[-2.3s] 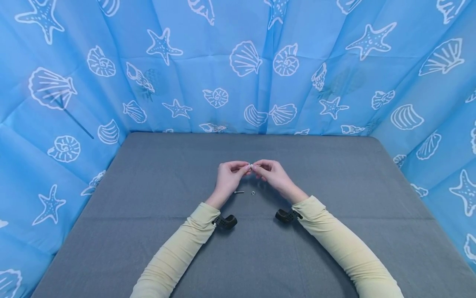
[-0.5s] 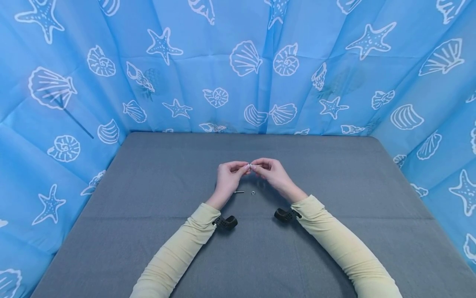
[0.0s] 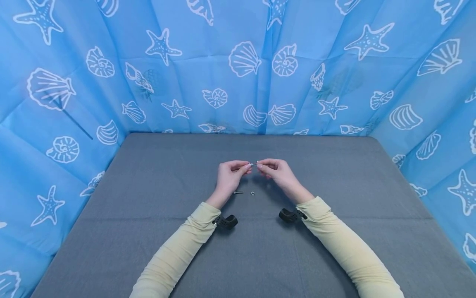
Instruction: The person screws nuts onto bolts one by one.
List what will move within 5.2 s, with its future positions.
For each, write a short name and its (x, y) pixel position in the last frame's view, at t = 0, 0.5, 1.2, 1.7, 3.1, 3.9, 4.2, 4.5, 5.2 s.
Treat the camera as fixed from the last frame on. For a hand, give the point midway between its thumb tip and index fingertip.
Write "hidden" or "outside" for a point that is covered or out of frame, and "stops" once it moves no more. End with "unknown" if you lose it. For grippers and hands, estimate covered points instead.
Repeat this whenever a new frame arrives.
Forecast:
medium silver bolt: (254, 166) (271, 169) (266, 171) stops
medium silver nut: (251, 166) (268, 169) (263, 170) stops
left hand: (255, 164) (271, 167) (266, 167) (264, 167) (237, 180) (241, 194) (241, 195) (241, 195) (242, 188)
right hand: (262, 165) (279, 169) (274, 169) (273, 169) (259, 184) (256, 193) (256, 194) (256, 194) (259, 186)

